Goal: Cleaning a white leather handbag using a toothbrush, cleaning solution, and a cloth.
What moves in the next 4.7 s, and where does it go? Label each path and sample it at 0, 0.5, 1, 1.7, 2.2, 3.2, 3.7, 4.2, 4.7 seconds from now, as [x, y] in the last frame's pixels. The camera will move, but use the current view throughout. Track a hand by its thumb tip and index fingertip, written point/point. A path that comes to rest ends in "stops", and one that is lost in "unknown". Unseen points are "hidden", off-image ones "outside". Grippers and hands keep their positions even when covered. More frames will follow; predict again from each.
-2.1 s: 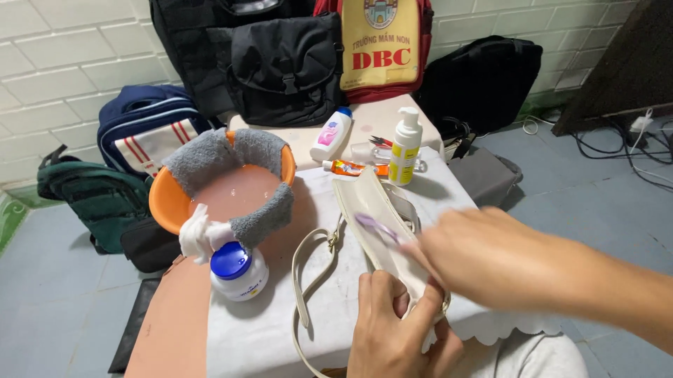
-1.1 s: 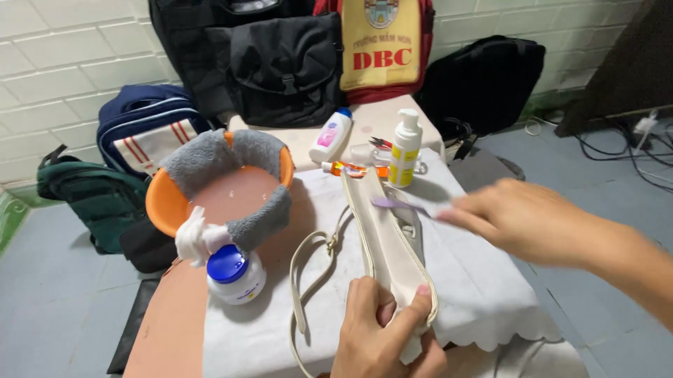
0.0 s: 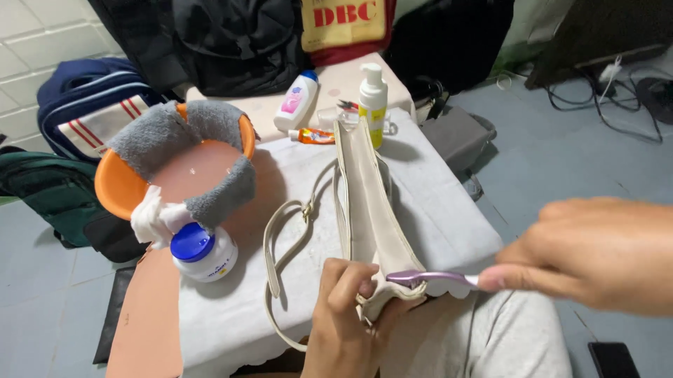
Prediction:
white leather handbag: [373, 220] [375, 222] [359, 222] [329, 223] [336, 225] [335, 234] [335, 225] [339, 220] [345, 215]
purple and white toothbrush: [470, 280] [473, 291] [419, 240] [349, 144] [332, 168] [316, 203] [332, 184] [393, 170] [404, 163]
left hand: [412, 299]/[373, 263] [422, 299]/[393, 283] [400, 300]/[366, 281] [305, 284]/[304, 265] [279, 292]/[275, 247] [276, 244]/[247, 197] [249, 245]/[248, 206] [258, 252]/[269, 208] [261, 249]/[276, 216]
right hand: [489, 277]/[519, 304] [495, 291]/[536, 326] [436, 244]/[473, 271] [368, 171]/[355, 138] [362, 174]/[368, 162] [330, 201]/[378, 207] [337, 177]/[383, 177] [403, 166]/[427, 167] [415, 163]/[434, 163]

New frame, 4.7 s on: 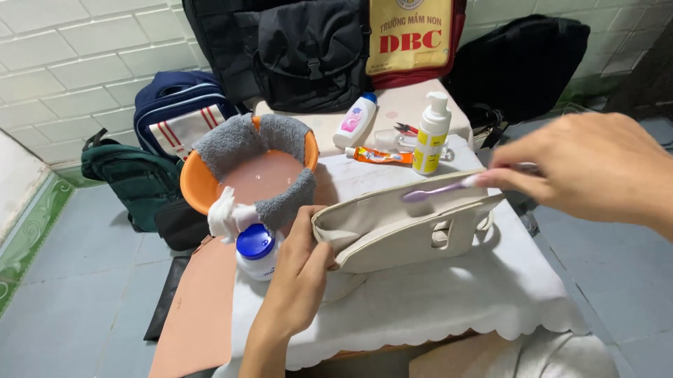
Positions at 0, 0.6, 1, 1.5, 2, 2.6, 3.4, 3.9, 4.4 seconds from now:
white leather handbag: [405, 226] [401, 223] [400, 222] [406, 227] [409, 233] [404, 226] [428, 270] [418, 257] [417, 256]
purple and white toothbrush: [468, 182] [458, 183] [460, 186] [477, 195] [478, 219] [500, 200] [513, 223] [450, 192] [476, 227]
left hand: [324, 248]/[339, 219] [325, 245]/[334, 226] [325, 246]/[336, 228] [335, 259]/[336, 235] [344, 277]/[337, 235] [340, 271]/[335, 237] [456, 348]/[462, 344] [426, 325]/[372, 279] [447, 334]/[388, 284]
right hand: [481, 183]/[499, 185] [472, 180]/[495, 191] [474, 183]/[481, 175] [489, 190]/[526, 200] [498, 216]/[523, 228] [521, 200]/[560, 220] [491, 253]/[503, 241] [447, 213]/[465, 193] [496, 230]/[496, 239]

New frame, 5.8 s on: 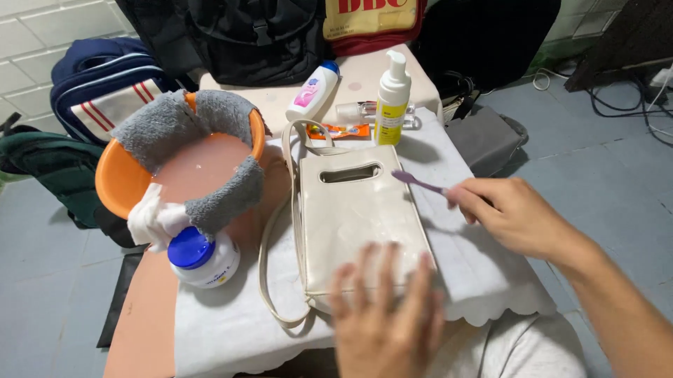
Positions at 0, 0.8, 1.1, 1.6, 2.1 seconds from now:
purple and white toothbrush: [444, 191] [442, 228] [433, 220] [447, 255] [475, 293]
left hand: [434, 295]/[426, 253] [426, 282]/[421, 257] [415, 257]/[401, 253] [392, 288]/[421, 265] [409, 282]/[408, 263]
right hand: [459, 196]/[448, 212] [456, 231]/[456, 249] [439, 222]/[455, 246] [453, 255]/[480, 283] [481, 286]/[495, 332]

